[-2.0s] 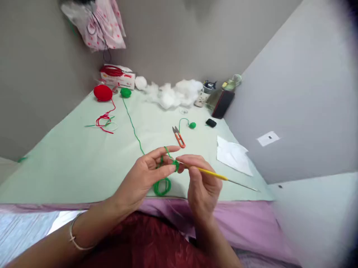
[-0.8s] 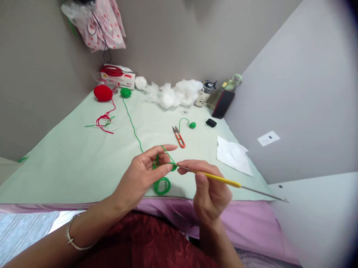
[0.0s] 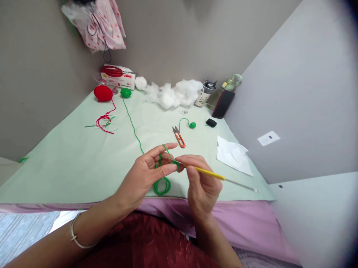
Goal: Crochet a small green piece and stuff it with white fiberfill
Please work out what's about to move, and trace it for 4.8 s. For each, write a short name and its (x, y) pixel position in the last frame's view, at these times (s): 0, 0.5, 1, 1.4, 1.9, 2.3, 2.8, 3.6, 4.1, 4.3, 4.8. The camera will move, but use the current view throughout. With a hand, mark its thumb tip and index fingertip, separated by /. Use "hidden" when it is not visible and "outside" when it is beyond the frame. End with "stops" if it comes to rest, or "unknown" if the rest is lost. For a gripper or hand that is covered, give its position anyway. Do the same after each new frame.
yellow-handled crochet hook: (210, 173) (211, 182) (217, 172) (220, 177) (219, 174) (214, 172) (203, 172) (219, 131) (193, 116) (187, 118) (184, 122)
small green crochet piece: (176, 165) (176, 162) (173, 163) (173, 162) (173, 163) (176, 167) (176, 168) (196, 137) (167, 119) (163, 119) (161, 124)
loose green yarn strand: (162, 185) (163, 186) (161, 185) (161, 185) (161, 185) (162, 187) (162, 188) (125, 126) (114, 62) (113, 111) (114, 119)
left hand: (179, 164)/(177, 146) (179, 161)/(178, 153) (177, 159)/(175, 146) (176, 160)/(175, 156) (177, 160)/(175, 158) (181, 167)/(175, 140) (178, 172)/(164, 133) (146, 97)/(147, 100) (41, 5)/(105, 71) (162, 117)/(166, 115) (163, 119)/(164, 113)
right hand: (186, 166)/(178, 161) (190, 169)/(185, 162) (201, 166)/(191, 164) (200, 168)/(191, 165) (202, 167)/(193, 166) (196, 166)/(188, 164) (180, 168)/(182, 166) (196, 131)/(201, 130) (171, 115)/(174, 114) (167, 116)/(168, 115) (164, 119)/(166, 120)

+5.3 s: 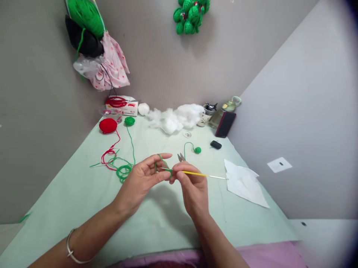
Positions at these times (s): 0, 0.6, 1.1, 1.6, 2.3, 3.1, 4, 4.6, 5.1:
yellow-handled crochet hook: (194, 173) (195, 158) (198, 156) (203, 160) (204, 161) (200, 157) (199, 163) (206, 153) (215, 157)
small green crochet piece: (171, 173) (171, 160) (170, 161) (172, 162) (172, 163) (175, 160) (177, 157) stops
loose green yarn strand: (124, 172) (133, 159) (135, 160) (135, 161) (135, 161) (135, 159) (133, 159) (134, 155) (136, 154)
left hand: (173, 170)/(172, 156) (174, 156)/(174, 154) (172, 158)/(170, 159) (175, 158)/(173, 159) (176, 157)/(174, 161) (177, 159)/(176, 152) (180, 154)/(175, 143) (181, 150)/(179, 141) (179, 152)/(180, 142)
right hand: (177, 172)/(174, 171) (182, 155)/(178, 155) (188, 155)/(181, 156) (191, 157)/(183, 158) (191, 159)/(183, 161) (188, 154)/(182, 157) (183, 157)/(178, 153) (192, 150)/(186, 150) (199, 155)/(189, 156)

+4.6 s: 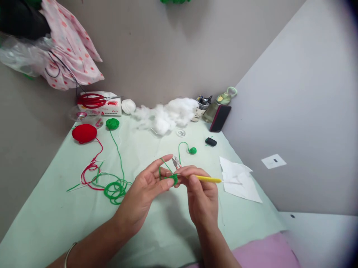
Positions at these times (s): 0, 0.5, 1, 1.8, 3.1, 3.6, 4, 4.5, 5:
yellow-handled crochet hook: (208, 179) (220, 187) (217, 182) (205, 186) (189, 211) (208, 185) (210, 173) (206, 171) (206, 178)
loose green yarn strand: (116, 191) (118, 190) (119, 190) (121, 189) (124, 188) (127, 187) (127, 186) (131, 185) (126, 184)
left hand: (176, 175)/(173, 155) (174, 177)/(174, 159) (176, 172)/(174, 158) (177, 173)/(173, 155) (174, 173)/(173, 157) (178, 174)/(177, 161) (174, 170)/(177, 161) (176, 176)/(180, 161) (178, 177)/(176, 158)
right hand: (191, 174)/(182, 177) (199, 181)/(187, 185) (195, 176)/(184, 178) (183, 178)/(175, 175) (177, 187)/(168, 179) (184, 177)/(177, 174) (194, 170)/(186, 172) (194, 169)/(186, 171) (188, 174)/(182, 173)

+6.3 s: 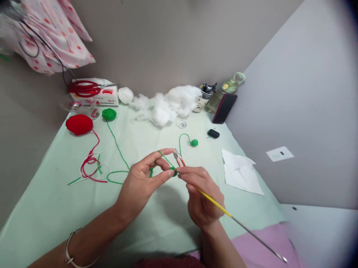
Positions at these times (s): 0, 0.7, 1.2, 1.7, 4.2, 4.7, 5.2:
yellow-handled crochet hook: (215, 203) (213, 176) (211, 172) (216, 168) (161, 169) (191, 180) (182, 176)
small green crochet piece: (175, 172) (175, 172) (176, 173) (171, 169) (128, 168) (164, 180) (159, 173)
loose green yarn strand: (119, 177) (153, 192) (119, 180) (156, 191) (138, 199) (152, 199) (151, 191)
left hand: (176, 167)/(175, 156) (176, 166)/(175, 149) (177, 168)/(176, 151) (174, 165)/(176, 154) (133, 160)/(130, 159) (167, 169)/(161, 171) (165, 173)/(160, 156)
right hand: (189, 184)/(178, 180) (195, 168)/(186, 169) (194, 167)/(185, 168) (194, 164)/(188, 164) (206, 180)/(198, 176) (177, 177)/(171, 171) (162, 174)/(165, 171)

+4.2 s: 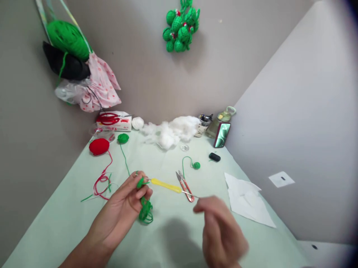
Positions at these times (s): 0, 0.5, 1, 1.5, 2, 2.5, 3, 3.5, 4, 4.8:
yellow-handled crochet hook: (167, 186) (191, 196) (184, 193) (192, 197) (203, 193) (203, 187) (212, 196) (198, 228) (201, 220) (204, 195)
small green crochet piece: (140, 184) (169, 195) (164, 190) (171, 192) (175, 189) (176, 183) (175, 184) (173, 182) (176, 184) (178, 185)
loose green yarn strand: (146, 212) (159, 211) (157, 206) (159, 211) (158, 192) (161, 186) (158, 186) (158, 185) (167, 203) (167, 199)
left hand: (144, 178)/(142, 176) (171, 186)/(166, 188) (170, 190)/(166, 175) (170, 188)/(172, 179) (176, 188)/(174, 168) (176, 179)/(175, 167) (174, 181)/(174, 171) (174, 179)/(172, 167) (178, 181)/(180, 170) (181, 184)/(181, 168)
right hand: (204, 198)/(197, 194) (180, 193)/(174, 187) (167, 191)/(170, 188) (174, 191)/(176, 189) (184, 188)/(182, 189) (188, 182)/(184, 179) (192, 188)/(182, 188) (181, 198)/(172, 190) (182, 194)/(176, 187) (186, 186)/(180, 184)

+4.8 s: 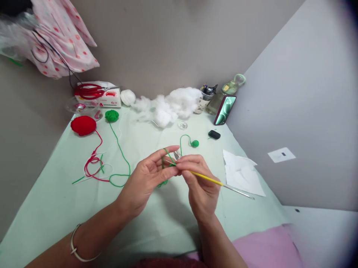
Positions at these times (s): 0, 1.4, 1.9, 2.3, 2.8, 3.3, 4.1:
yellow-handled crochet hook: (207, 179) (212, 173) (207, 173) (211, 160) (207, 164) (211, 160) (202, 203)
loose green yarn strand: (163, 182) (162, 188) (161, 189) (157, 187) (157, 189) (157, 184) (155, 171)
left hand: (179, 166)/(178, 148) (175, 160)/(178, 151) (180, 166)/(179, 150) (175, 164)/(177, 149) (178, 164)/(176, 149) (176, 158)/(178, 149) (178, 165)/(175, 150)
right hand: (184, 168)/(177, 167) (188, 165)/(182, 162) (186, 165)/(181, 163) (197, 159)/(192, 162) (190, 160)/(186, 160) (198, 158)/(190, 161) (181, 178)/(172, 172)

